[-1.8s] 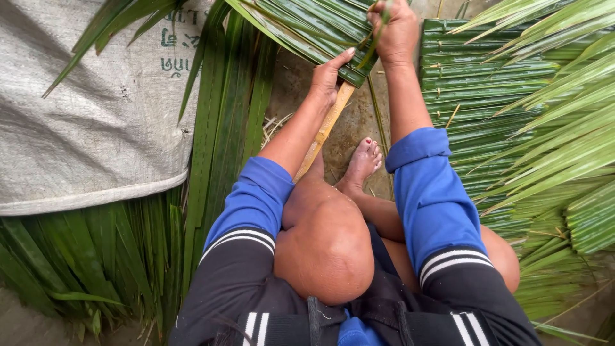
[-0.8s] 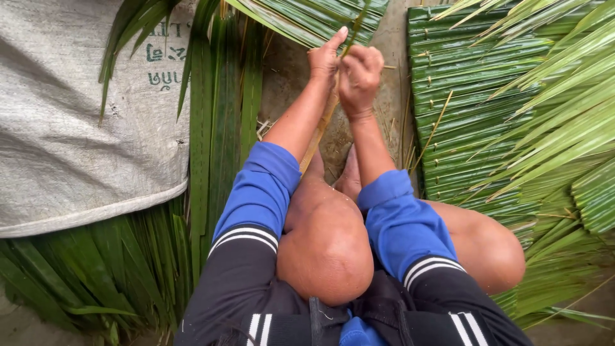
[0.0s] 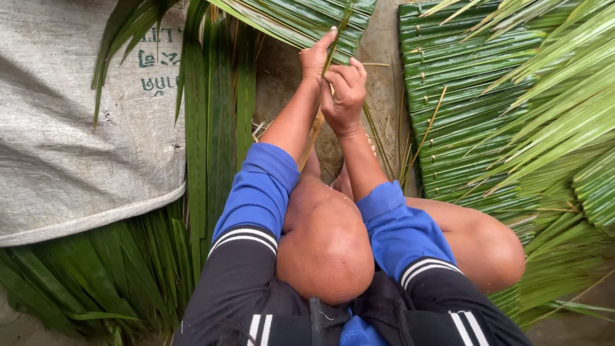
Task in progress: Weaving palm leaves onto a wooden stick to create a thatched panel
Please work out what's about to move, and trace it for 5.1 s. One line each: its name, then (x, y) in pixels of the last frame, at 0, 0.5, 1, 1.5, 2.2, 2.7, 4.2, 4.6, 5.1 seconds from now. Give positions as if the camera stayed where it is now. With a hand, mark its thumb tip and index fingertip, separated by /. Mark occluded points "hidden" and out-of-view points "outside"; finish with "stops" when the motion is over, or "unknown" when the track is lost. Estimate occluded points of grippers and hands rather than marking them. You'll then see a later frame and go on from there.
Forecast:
thin stitching strip: (333, 46) (337, 44) (330, 54) (339, 45) (326, 70) (330, 45) (371, 75) (381, 73) (377, 58)
left hand: (333, 34)/(332, 37) (334, 34)/(335, 46) (331, 33)/(331, 53) (332, 32)/(333, 50) (333, 34)/(333, 49) (337, 35)/(337, 54) (332, 35)/(327, 55) (335, 38)/(332, 40) (337, 36)/(333, 57)
right hand: (322, 78)/(322, 78) (339, 59)/(338, 52) (320, 79)/(324, 78) (334, 59)/(335, 59) (333, 71)/(332, 59) (339, 65)/(337, 62) (331, 71)/(328, 64) (320, 81)/(327, 62) (339, 68)/(336, 63)

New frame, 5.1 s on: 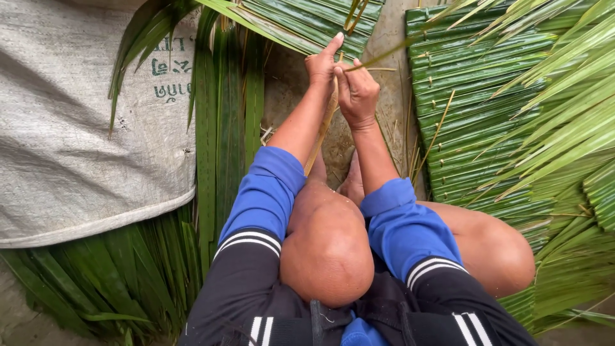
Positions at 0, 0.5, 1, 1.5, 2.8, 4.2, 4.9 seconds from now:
thin stitching strip: (377, 59) (349, 18) (340, 58) (332, 66) (333, 67) (327, 72) (332, 74)
left hand: (337, 38)/(334, 59) (328, 69)/(338, 45) (334, 39)/(328, 60) (331, 37)/(331, 56) (332, 37)/(333, 55) (334, 37)/(334, 56) (327, 40)/(336, 49)
right hand: (337, 70)/(334, 65) (286, 110)/(296, 76) (331, 74)/(330, 64) (322, 82)/(323, 94) (321, 90)/(324, 96) (319, 98)/(311, 102) (302, 108)/(303, 96)

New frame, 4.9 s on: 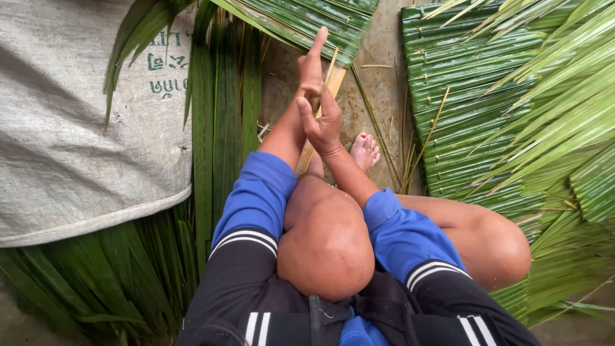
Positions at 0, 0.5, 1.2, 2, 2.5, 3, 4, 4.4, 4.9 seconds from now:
palm thatch panel on a wooden stick: (317, 17) (310, 29) stops
thin stitching strip: (331, 67) (360, 60) stops
long green palm leaf: hidden hidden (239, 99) (239, 99) (239, 99) (235, 107) (230, 135) (233, 140) (228, 135)
left hand: (325, 35)/(333, 44) (279, 121)/(277, 108) (236, 112)/(224, 97) (244, 120)/(217, 95) (253, 124)/(239, 101) (245, 121)/(240, 107) (246, 140)/(241, 120) (254, 142)/(246, 140) (237, 139)/(230, 130)
right hand: (299, 102)/(301, 90) (328, 94)/(358, 69) (321, 92)/(346, 68) (336, 82)/(357, 64) (337, 80)/(353, 64) (342, 102)/(347, 92) (259, 129)/(264, 117) (254, 135)/(259, 129) (256, 134)/(265, 115)

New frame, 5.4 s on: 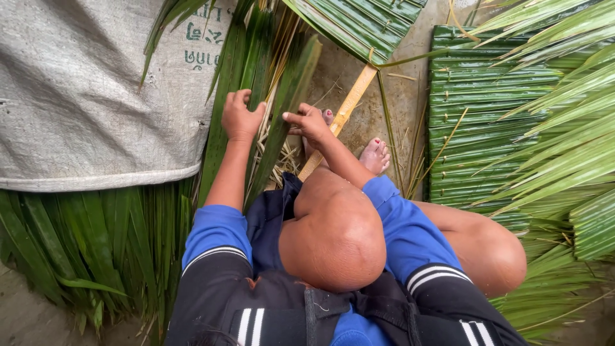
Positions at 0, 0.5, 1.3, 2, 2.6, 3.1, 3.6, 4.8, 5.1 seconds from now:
long green palm leaf: (282, 120) (289, 106) (292, 91) (345, 117) (402, 146) (350, 110) (367, 100) (370, 75) (371, 73)
long green palm leaf: (252, 82) (250, 82) (283, 108) (308, 113) (336, 118) (335, 113) (352, 122) (364, 85) (365, 84)
left hand: (262, 107)/(249, 94) (251, 110)/(246, 97) (284, 104)/(283, 90) (290, 96)/(290, 80) (325, 117)/(322, 88) (312, 87)/(304, 67) (321, 82)/(318, 71) (295, 41)/(286, 56) (299, 37)/(289, 52)
right hand: (283, 116)/(289, 113) (292, 107)/(295, 92) (289, 101)/(293, 77) unknown

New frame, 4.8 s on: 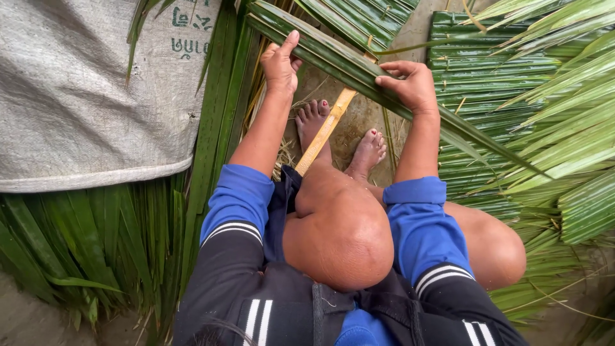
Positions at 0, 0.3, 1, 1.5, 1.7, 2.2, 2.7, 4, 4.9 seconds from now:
long green palm leaf: (370, 73) (370, 71) (369, 70) (371, 69) (371, 71) (370, 74) (367, 73) (327, 42) (315, 61)
long green palm leaf: (363, 83) (363, 82) (363, 80) (365, 81) (365, 81) (365, 85) (362, 83) (321, 55) (313, 75)
left hand: (291, 35)/(282, 52) (295, 31)/(284, 47) (295, 29)/(287, 41) (297, 30)/(287, 44) (316, 41)/(304, 57) (352, 69)/(349, 75) (351, 70)/(344, 77) (304, 27)/(296, 52) (280, 53)/(285, 57)
right hand: (379, 82)/(383, 66) (380, 79)/(386, 67) (378, 79)/(384, 63) (379, 79)/(385, 63) (380, 79)/(386, 65) (380, 81)/(387, 68) (373, 75)/(376, 75) (370, 68)/(374, 66) (364, 79)/(361, 73)

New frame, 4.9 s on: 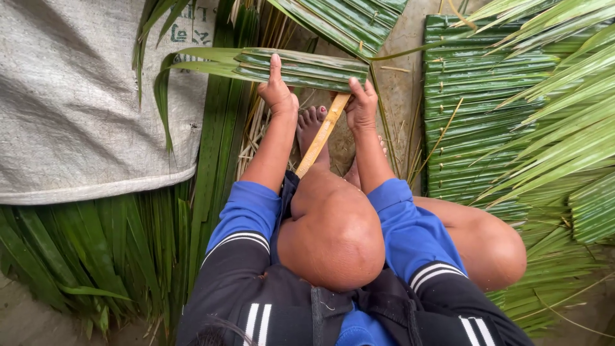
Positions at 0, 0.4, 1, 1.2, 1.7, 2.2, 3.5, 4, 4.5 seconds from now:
palm thatch panel on a wooden stick: (354, 19) (354, 19) (354, 19) (354, 19) (354, 17) (353, 19) (353, 14) (351, 10) (348, 6)
long green palm leaf: (307, 65) (308, 55) (315, 45) (313, 46) (306, 26) (305, 22) (311, 12) (308, 8) (305, 4)
long green palm leaf: (306, 79) (306, 69) (312, 58) (309, 60) (298, 38) (298, 34) (303, 25) (299, 20) (297, 17)
left hand: (272, 59)/(278, 62) (275, 43)/(281, 63) (279, 31)/(284, 51) (282, 33)/(284, 56) (314, 33)/(313, 47) (338, 36)/(335, 50) (356, 29)/(338, 56) (349, 27)/(338, 54) (348, 24)/(330, 51)
right hand: (355, 81)/(353, 75) (350, 84)/(348, 84) (368, 76)/(351, 78) (372, 71)/(355, 72) (377, 58)/(364, 61) (373, 63)/(365, 64) (410, 2)/outside unknown

